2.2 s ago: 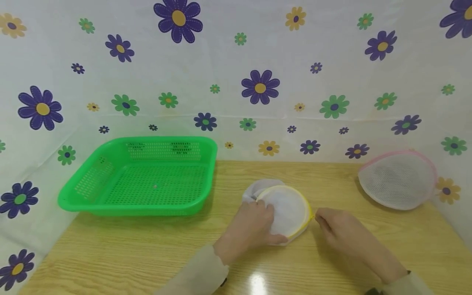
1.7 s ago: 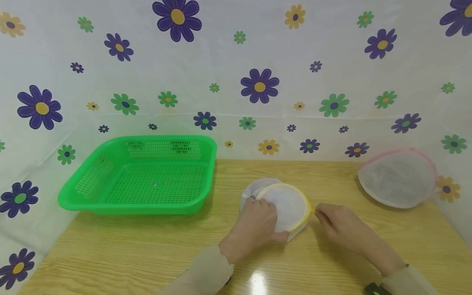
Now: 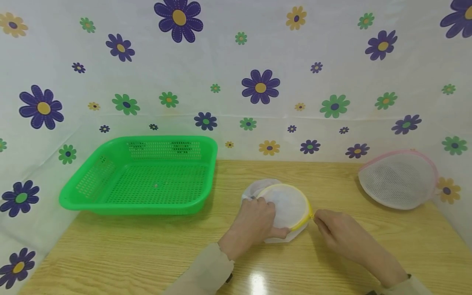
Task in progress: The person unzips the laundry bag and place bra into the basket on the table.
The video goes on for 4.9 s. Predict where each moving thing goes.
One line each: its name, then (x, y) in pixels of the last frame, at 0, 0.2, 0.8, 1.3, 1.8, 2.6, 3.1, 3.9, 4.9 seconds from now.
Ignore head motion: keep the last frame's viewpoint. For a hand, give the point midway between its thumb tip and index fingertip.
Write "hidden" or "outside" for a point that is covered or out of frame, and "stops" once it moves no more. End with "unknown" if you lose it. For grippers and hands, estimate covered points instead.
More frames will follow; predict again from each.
left hand: (266, 220) (266, 220) (268, 220) (269, 220) (269, 219) (269, 219) (269, 220) (267, 218) (269, 206)

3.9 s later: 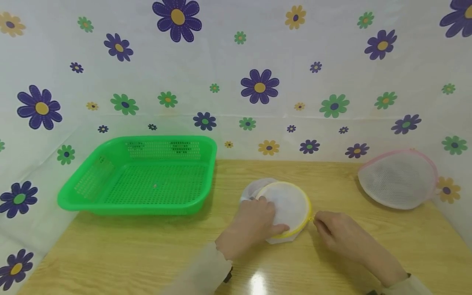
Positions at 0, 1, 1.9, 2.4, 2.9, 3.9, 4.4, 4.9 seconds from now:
left hand: (267, 218) (268, 206) (269, 204) (269, 205) (269, 205) (266, 218) (266, 216) (266, 214)

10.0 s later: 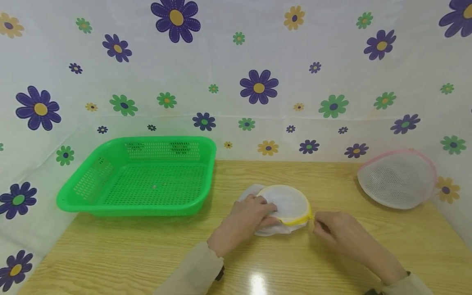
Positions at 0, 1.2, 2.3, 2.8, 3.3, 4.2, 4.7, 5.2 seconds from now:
right hand: (308, 224) (305, 226) (298, 210) (298, 212) (301, 213) (299, 216) (298, 218) (295, 220)

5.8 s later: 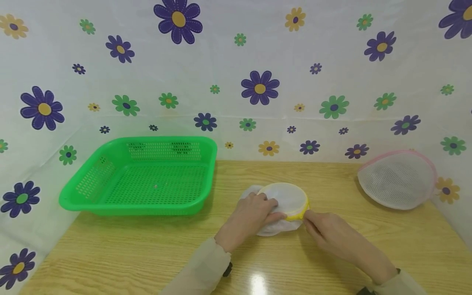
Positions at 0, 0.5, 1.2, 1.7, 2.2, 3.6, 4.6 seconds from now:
white mesh laundry bag with yellow zipper: (282, 206) (282, 205) (282, 206) (282, 204) (280, 204) (280, 217) (280, 218)
right hand: (294, 221) (294, 222) (291, 224) (292, 220) (297, 212) (297, 200) (299, 207)

